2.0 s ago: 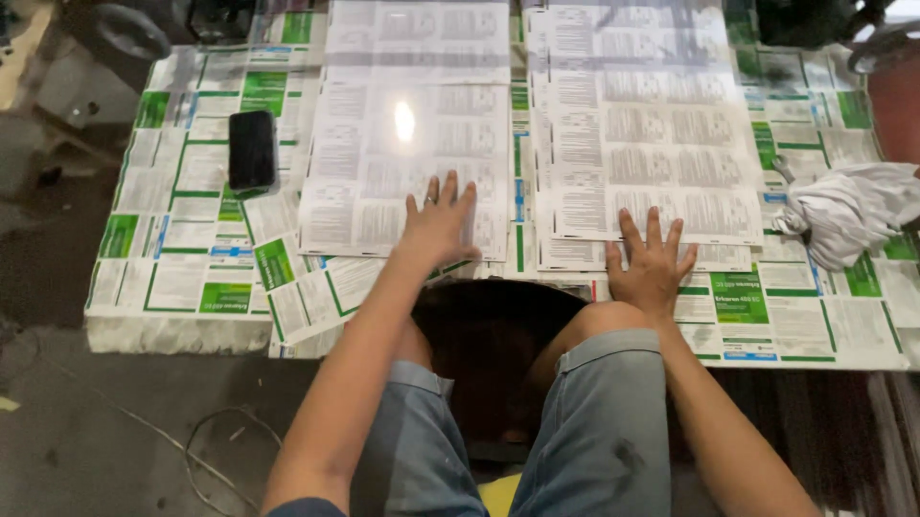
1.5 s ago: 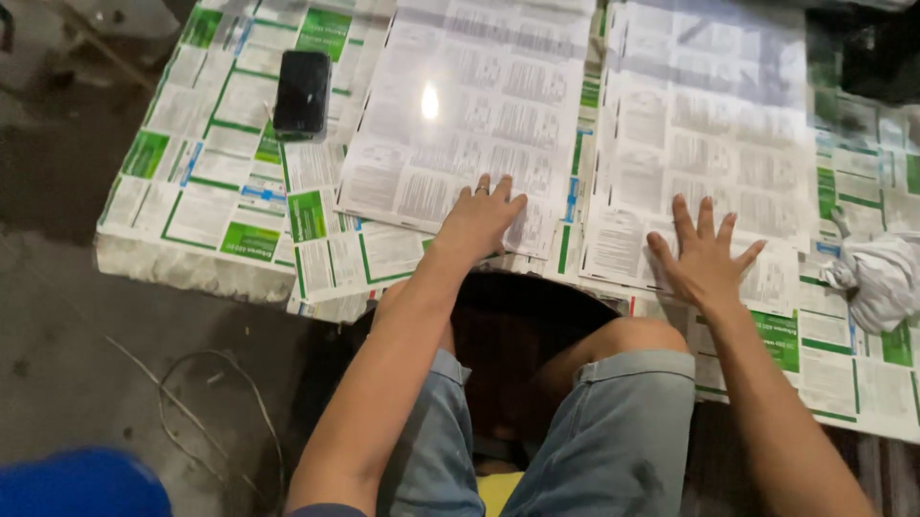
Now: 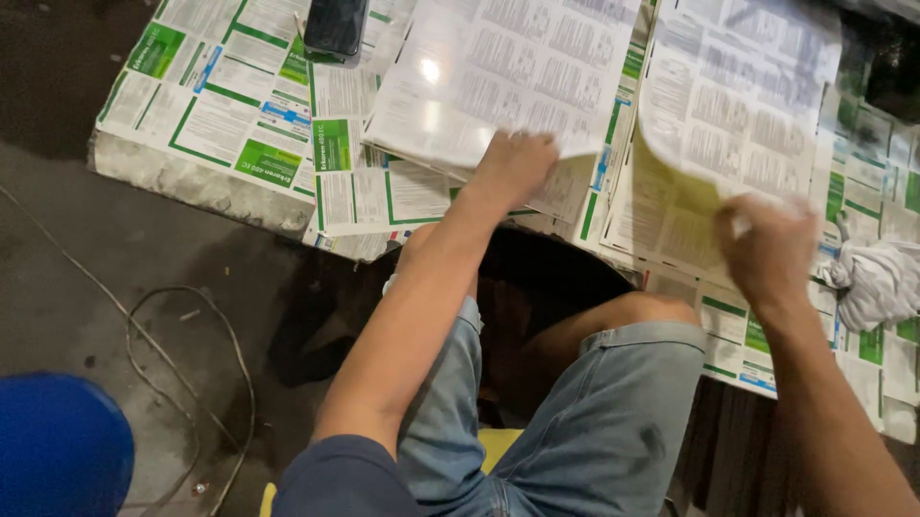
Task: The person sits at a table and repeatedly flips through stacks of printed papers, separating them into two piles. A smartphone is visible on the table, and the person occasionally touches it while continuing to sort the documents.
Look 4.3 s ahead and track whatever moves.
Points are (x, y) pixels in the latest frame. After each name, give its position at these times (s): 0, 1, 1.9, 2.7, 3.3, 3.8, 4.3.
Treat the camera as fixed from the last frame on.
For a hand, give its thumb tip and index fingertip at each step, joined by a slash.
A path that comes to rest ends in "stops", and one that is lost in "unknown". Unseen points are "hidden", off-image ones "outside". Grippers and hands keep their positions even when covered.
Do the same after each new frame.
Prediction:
glossy printed sheet: (510, 69) (524, 72) outside hidden hidden hidden hidden
glossy printed sheet: hidden hidden (478, 134) (511, 85) (514, 81) (524, 64) (522, 76)
white printed sheet: (740, 98) (768, 183) (774, 185) (761, 90) (758, 67) hidden hidden
white printed sheet: hidden hidden hidden (771, 188) (771, 188) (787, 133) (823, 170)
left hand: (546, 165)/(545, 158) (545, 182)/(565, 150) (542, 139)/(556, 102) (522, 208)/(532, 185) (548, 177)/(548, 172) (547, 152)/(562, 137) (539, 192)/(554, 168)
right hand: (721, 216)/(720, 212) (678, 268)/(696, 234) (676, 274)/(694, 238) (675, 186)/(710, 150) (629, 272)/(664, 199) (706, 217)/(705, 212) (684, 265)/(693, 230)

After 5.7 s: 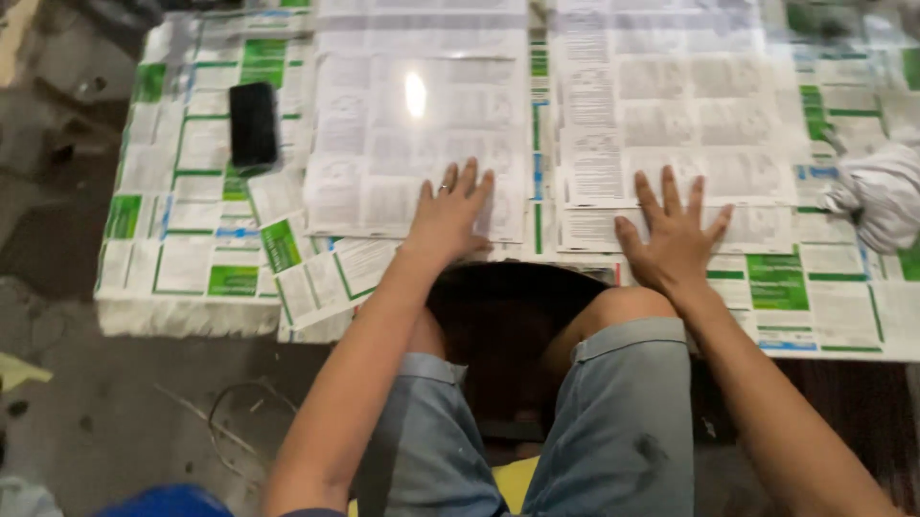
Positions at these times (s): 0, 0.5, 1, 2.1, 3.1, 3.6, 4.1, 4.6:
glossy printed sheet: (417, 146) (402, 133) (394, 118) (410, 118) (423, 53) (418, 18) hidden hidden
glossy printed sheet: hidden hidden hidden hidden (407, 158) (407, 158) (377, 131) (388, 124)
white printed sheet: (673, 115) (629, 71) (627, 22) hidden hidden hidden hidden hidden
white printed sheet: hidden (660, 210) (660, 210) (677, 125) (668, 116) (662, 88) (639, 48) hidden
left hand: (480, 251)/(485, 172) (463, 243)/(478, 194) (473, 201)/(470, 202) (480, 207)/(490, 189) (491, 140)/(497, 104) (479, 240)/(475, 163) (462, 234)/(461, 198) (455, 211)/(466, 199)
right hand: (617, 223)/(640, 174) (596, 166)/(622, 118) (585, 256)/(602, 169) (618, 229)/(626, 197) (611, 231)/(632, 194) (608, 220)/(633, 169) (592, 158)/(619, 104) (572, 250)/(578, 168)

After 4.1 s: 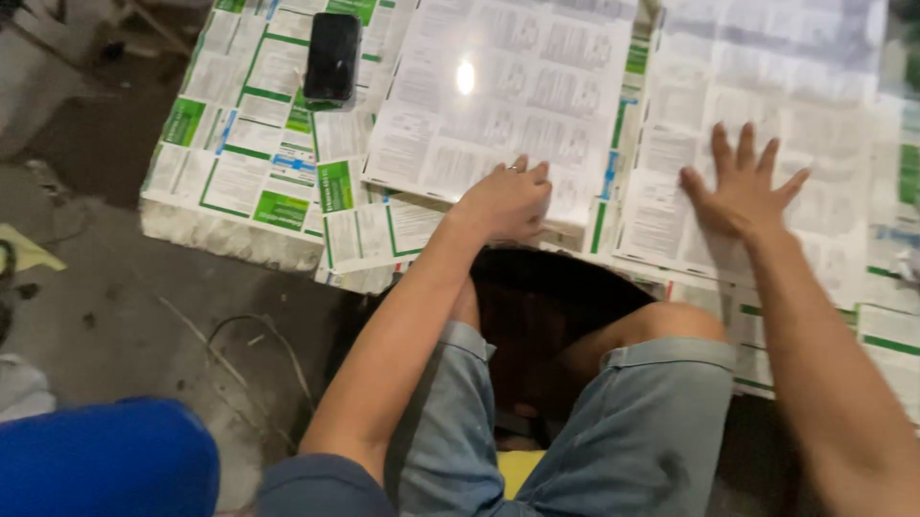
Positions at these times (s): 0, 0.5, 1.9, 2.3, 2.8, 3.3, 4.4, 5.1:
glossy printed sheet: (503, 101) (514, 95) (536, 77) (543, 22) outside hidden hidden hidden
glossy printed sheet: hidden hidden hidden (519, 112) (519, 112) (519, 112) (528, 107) (533, 98)
white printed sheet: (740, 230) (740, 230) (776, 173) (768, 161) (770, 137) (767, 74) (814, 36) hidden
white printed sheet: hidden hidden hidden hidden hidden (757, 221) (757, 221) (831, 166)
left hand: (530, 224)/(538, 188) (530, 201)/(544, 190) (536, 172)/(561, 146) (552, 124)/(576, 94) (557, 213)/(568, 142) (537, 230)/(569, 160) (533, 235)/(549, 203) (570, 206)/(574, 179)
right hand: (681, 176)/(721, 127) (641, 265)/(666, 183) (670, 247)/(703, 214) (669, 237)/(693, 205) (672, 230)/(698, 194) (676, 195)/(711, 150) (646, 279)/(675, 219) (733, 257)/(736, 233)

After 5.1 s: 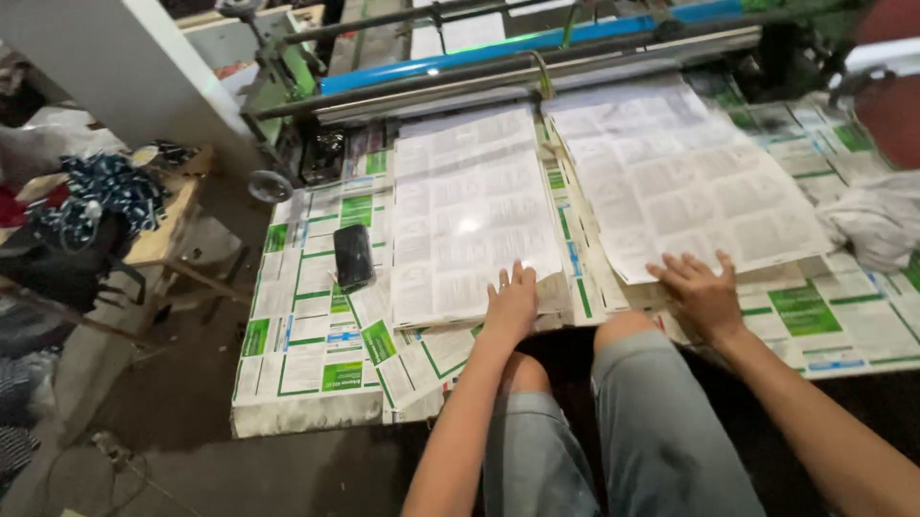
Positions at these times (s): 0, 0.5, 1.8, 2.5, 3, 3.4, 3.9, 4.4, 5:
glossy printed sheet: (471, 223) (469, 222) (452, 149) hidden hidden hidden hidden hidden hidden
glossy printed sheet: hidden hidden (459, 245) (457, 227) (459, 231) (450, 223) (456, 230) (456, 214) (455, 182)
white printed sheet: (683, 194) (655, 212) (629, 173) (618, 132) hidden hidden hidden hidden hidden
white printed sheet: hidden hidden (628, 214) (628, 214) (629, 206) (614, 199) (622, 189) (645, 198) (649, 204)
left hand: (534, 288)/(529, 268) (529, 285)/(531, 259) (516, 331)/(508, 270) (522, 315)/(519, 299) (520, 295)/(515, 293) (514, 282)/(512, 274) (512, 292)/(520, 272) (514, 276)/(513, 255) (518, 253)/(511, 229)
right hand: (667, 277)/(657, 259) (645, 295)/(637, 268) (611, 267)/(618, 229) (596, 256)/(609, 206) (628, 314)/(618, 270) (632, 281)/(630, 271) (638, 288)/(624, 268) (639, 283)/(636, 265) (639, 295)/(641, 269)

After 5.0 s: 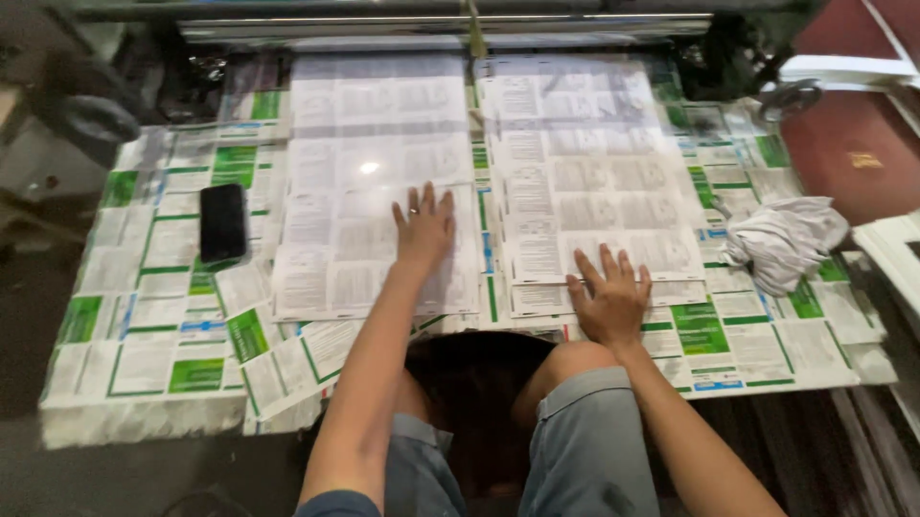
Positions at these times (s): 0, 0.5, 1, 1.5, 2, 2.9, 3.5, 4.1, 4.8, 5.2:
glossy printed sheet: (381, 129) (373, 85) hidden hidden hidden hidden hidden hidden hidden hidden
glossy printed sheet: (377, 244) (377, 244) (349, 189) (349, 200) (348, 196) (377, 187) (379, 140) (370, 114) hidden hidden
glossy printed sheet: hidden hidden hidden hidden hidden hidden (362, 221) (362, 221) (355, 200) (350, 195)
white printed sheet: (597, 194) (566, 164) (560, 116) (554, 90) hidden hidden hidden hidden hidden hidden
white printed sheet: hidden hidden (528, 246) (528, 246) (532, 195) (589, 199) (580, 181) (561, 155) (553, 118) hidden
white printed sheet: hidden hidden hidden hidden hidden hidden hidden (512, 231) (512, 231) (518, 196)
left hand: (450, 219)/(445, 191) (450, 309)/(445, 250) (450, 276)/(444, 271) (449, 292)/(455, 256) (445, 255)/(444, 237) (449, 263)/(448, 226) (450, 206)/(451, 173) (449, 310)/(438, 244) (434, 282)/(436, 278) (428, 259)/(425, 225)
right hand: (570, 280)/(576, 253) (559, 266)/(570, 219) (552, 212)/(565, 171) (547, 297)/(556, 220) (585, 256)/(585, 255) (552, 286)/(561, 251) (549, 286)/(560, 247) (539, 246)/(550, 198) (539, 302)/(531, 231) (567, 241)/(571, 241)

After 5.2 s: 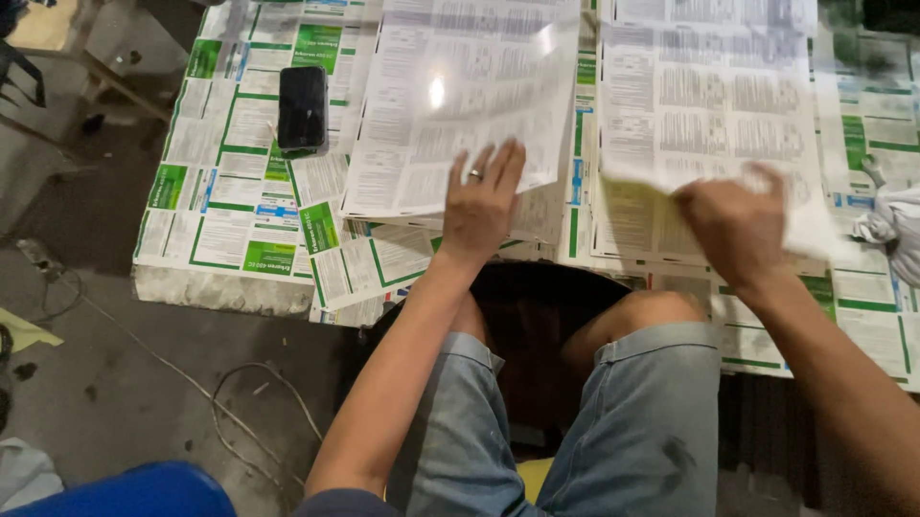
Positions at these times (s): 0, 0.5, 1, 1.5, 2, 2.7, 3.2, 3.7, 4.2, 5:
glossy printed sheet: (463, 108) (473, 121) (487, 78) (486, 37) (487, 8) hidden hidden hidden hidden hidden
glossy printed sheet: hidden hidden hidden (473, 126) (473, 126) (473, 126) (473, 126) (472, 114) (474, 111) (508, 96)
white printed sheet: (714, 129) (758, 134) (809, 111) (777, 97) (723, 82) (697, 4) (697, 4) hidden hidden hidden
white printed sheet: hidden hidden hidden hidden (708, 175) (708, 175) (708, 175) (711, 142) (717, 129) (792, 122)
left hand: (515, 197)/(519, 158) (516, 225)/(531, 185) (528, 177)/(537, 135) (528, 136)/(529, 90) (517, 252)/(527, 182) (419, 148)/(389, 124) (475, 201)/(456, 137) (483, 232)/(491, 197) (486, 226)/(505, 204) (491, 212)/(488, 203)
right hand: (679, 200)/(683, 201) (661, 238)/(655, 217) (649, 243)/(669, 209) (661, 232)/(690, 204) (649, 205)/(680, 158) (660, 210)/(683, 157) (659, 275)/(667, 208) (692, 248)/(690, 234) (705, 223)/(706, 218) (692, 234)/(681, 208)

